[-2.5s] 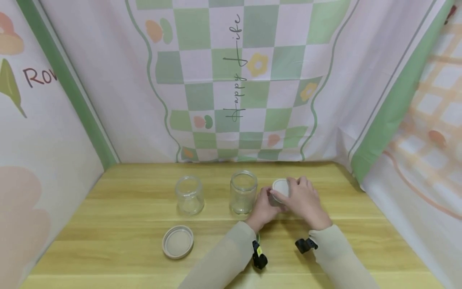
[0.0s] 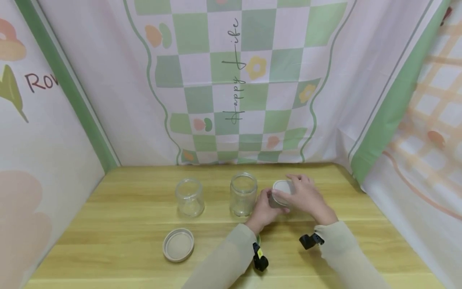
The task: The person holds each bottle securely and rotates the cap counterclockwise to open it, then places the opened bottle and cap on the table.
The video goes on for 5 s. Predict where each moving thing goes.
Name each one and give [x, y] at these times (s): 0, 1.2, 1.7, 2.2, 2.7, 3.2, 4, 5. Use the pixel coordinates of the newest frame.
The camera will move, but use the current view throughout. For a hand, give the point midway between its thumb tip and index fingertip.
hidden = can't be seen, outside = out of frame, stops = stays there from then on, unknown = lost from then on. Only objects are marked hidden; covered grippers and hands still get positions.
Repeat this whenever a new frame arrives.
beige round jar lid: [284, 190] [284, 190] [284, 190] [284, 189] [283, 190] [283, 189] [286, 187] [298, 197]
right hand: [289, 183] [288, 187] [288, 189] [287, 186] [287, 187] [287, 187] [291, 185] [301, 197]

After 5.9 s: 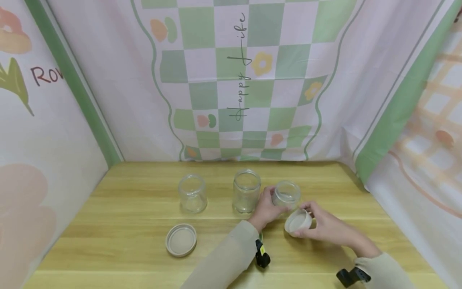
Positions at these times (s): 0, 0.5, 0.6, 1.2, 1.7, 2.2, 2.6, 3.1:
beige round jar lid: [298, 222] [298, 229] [298, 230] stops
left hand: [294, 198] [293, 197] [293, 198] [293, 197] [293, 197] [294, 197] [294, 202] [288, 211]
right hand: [307, 219] [305, 226] [305, 228] [303, 234] [302, 227] [302, 215] [301, 209] [301, 208]

